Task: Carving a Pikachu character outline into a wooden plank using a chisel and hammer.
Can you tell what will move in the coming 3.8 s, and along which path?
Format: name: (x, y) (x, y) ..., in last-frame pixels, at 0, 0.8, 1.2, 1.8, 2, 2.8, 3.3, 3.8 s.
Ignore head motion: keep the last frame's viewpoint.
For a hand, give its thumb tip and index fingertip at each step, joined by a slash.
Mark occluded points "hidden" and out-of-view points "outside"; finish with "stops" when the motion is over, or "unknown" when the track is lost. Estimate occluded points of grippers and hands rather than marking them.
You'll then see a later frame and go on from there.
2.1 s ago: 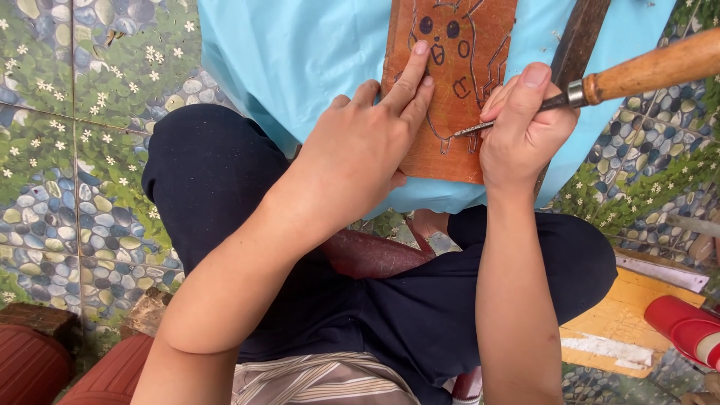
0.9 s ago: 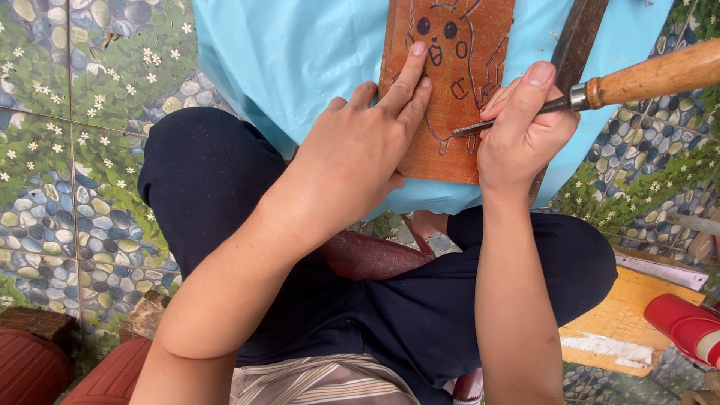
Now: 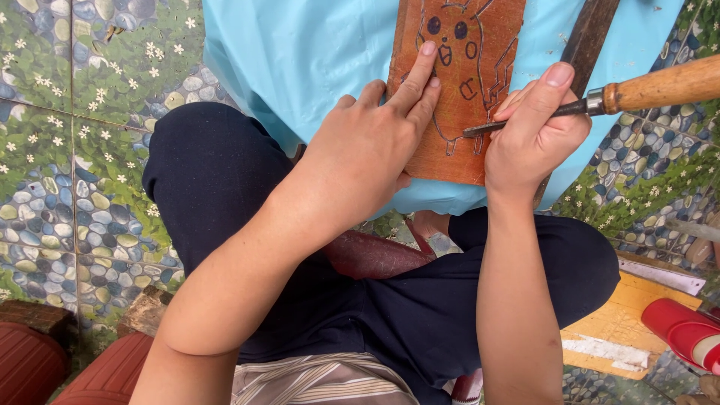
wooden-handled chisel: (599, 101) (599, 108) (602, 105) (617, 113) (621, 123) (627, 135) outside outside
left hand: (392, 165)/(427, 72) (391, 161)/(426, 73) (391, 162)/(428, 74) (391, 162)/(427, 76) (390, 162)/(428, 75) (391, 170)/(430, 78) (474, 367)/(515, 281) (509, 160)/(464, 38)
right hand: (560, 76)/(513, 108) (559, 79)/(511, 112) (566, 77)/(515, 113) (578, 83)/(527, 117) (582, 90)/(533, 123) (593, 100)/(533, 129) outside outside

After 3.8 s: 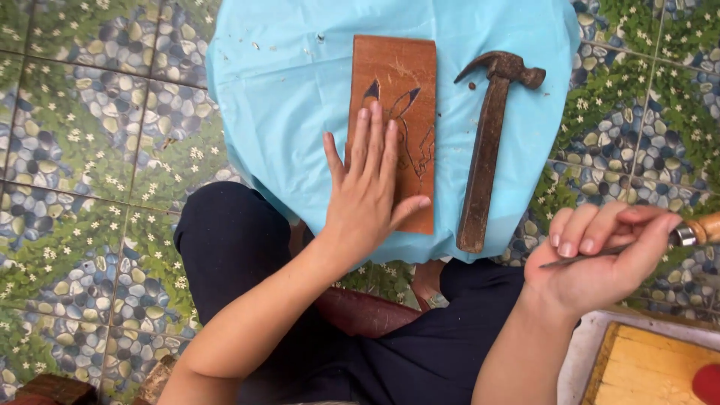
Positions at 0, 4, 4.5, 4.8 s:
wooden-handled chisel: (687, 233) (556, 175) (508, 132) (492, 132)
right hand: (677, 228)/(629, 222) (523, 154)/(498, 183) (478, 123)/(451, 155) (464, 117)/(439, 154)

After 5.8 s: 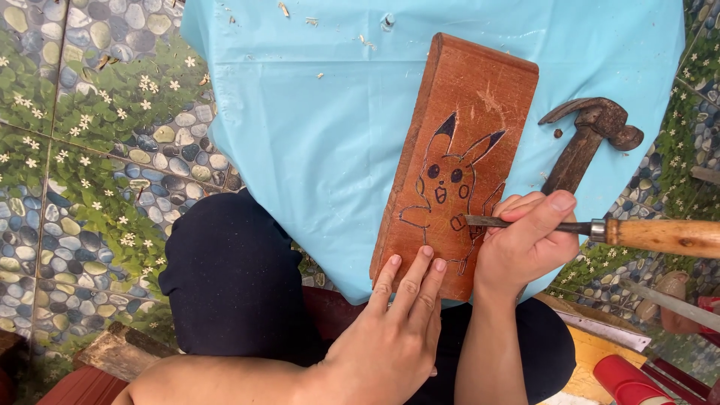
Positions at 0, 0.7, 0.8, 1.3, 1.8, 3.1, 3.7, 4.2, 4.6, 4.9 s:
wooden-handled chisel: (602, 231) (599, 231) (595, 231) (592, 228) (594, 228) (603, 228) (615, 324) (623, 312) (579, 298) (604, 348)
left hand: (429, 348)/(437, 287) (422, 337)/(437, 286) (422, 336)/(438, 286) (422, 337)/(437, 286) (428, 359)/(437, 285) (433, 368)/(442, 290) outside/(468, 325) outside/(496, 404) outside outside
right hand: (562, 197)/(511, 225) (560, 198)/(511, 224) (559, 199)/(510, 222) (554, 196)/(504, 219) (556, 196)/(508, 224) (564, 198)/(511, 225) (586, 303)/(540, 324) (557, 298)/(530, 307) (514, 318)/(509, 313) (505, 322)/(501, 303)

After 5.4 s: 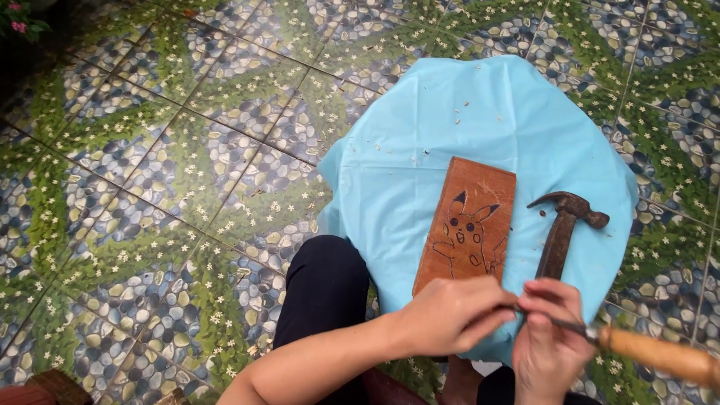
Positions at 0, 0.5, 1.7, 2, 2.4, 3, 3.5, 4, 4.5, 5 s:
wooden-handled chisel: (599, 335) (602, 289) (596, 356) (648, 357) (610, 366) (575, 312) (609, 380) (630, 359) (644, 335) (639, 342)
left hand: (505, 315)/(509, 305) (518, 330)/(492, 319) (508, 320)/(520, 281) (512, 321)/(519, 284) (513, 321)/(520, 288) (513, 317)/(519, 287) (517, 315)/(523, 289) (516, 312)/(523, 289) (520, 310)/(531, 292) (515, 302)/(528, 285)
right hand: (528, 307)/(524, 299) (540, 300)/(527, 298) (604, 309)/(576, 293) (584, 315)/(579, 327) (569, 315)/(583, 351) (557, 293)/(543, 311) (601, 311)/(592, 330) (624, 312)/(612, 328) (643, 304)/(622, 326) (639, 301)/(619, 319)

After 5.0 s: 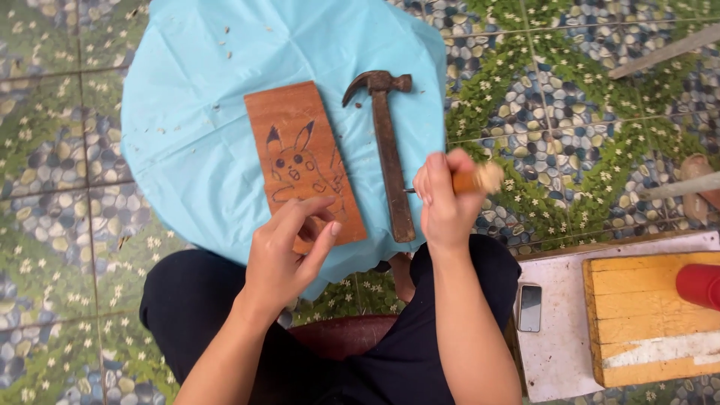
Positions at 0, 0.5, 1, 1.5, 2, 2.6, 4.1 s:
wooden-handled chisel: (450, 183) (443, 189) (433, 192) (430, 185) (426, 181) (429, 170) (386, 165)
left hand: (334, 220)/(334, 198) (325, 221)/(323, 198) (319, 225)/(311, 197) (75, 256)/(102, 250) (167, 289)/(164, 282) (178, 334)/(172, 306) (330, 244)/(285, 174)
right hand: (433, 149)/(429, 174) (433, 152)/(428, 184) (499, 207)/(442, 179) (509, 214)/(434, 192) (493, 198)/(436, 179) (409, 155)/(400, 179) (337, 147)/(342, 169)

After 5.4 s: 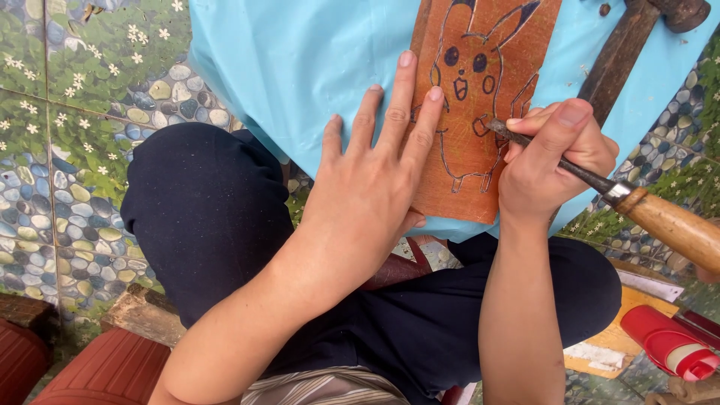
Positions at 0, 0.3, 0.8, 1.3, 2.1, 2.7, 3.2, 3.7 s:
wooden-handled chisel: (621, 195) (618, 192) (616, 190) (622, 187) (621, 181) (618, 179) (619, 180) (625, 176)
left hand: (414, 216)/(428, 86) (414, 213)/(428, 84) (400, 172)/(428, 85) (414, 203)/(429, 85) (411, 196)/(428, 82) (419, 210)/(429, 81) stops
right hand: (565, 105)/(514, 128) (567, 101)/(511, 129) (563, 95)/(510, 126) (570, 93)/(512, 123) (562, 87)/(507, 119) (558, 85)/(505, 122) stops

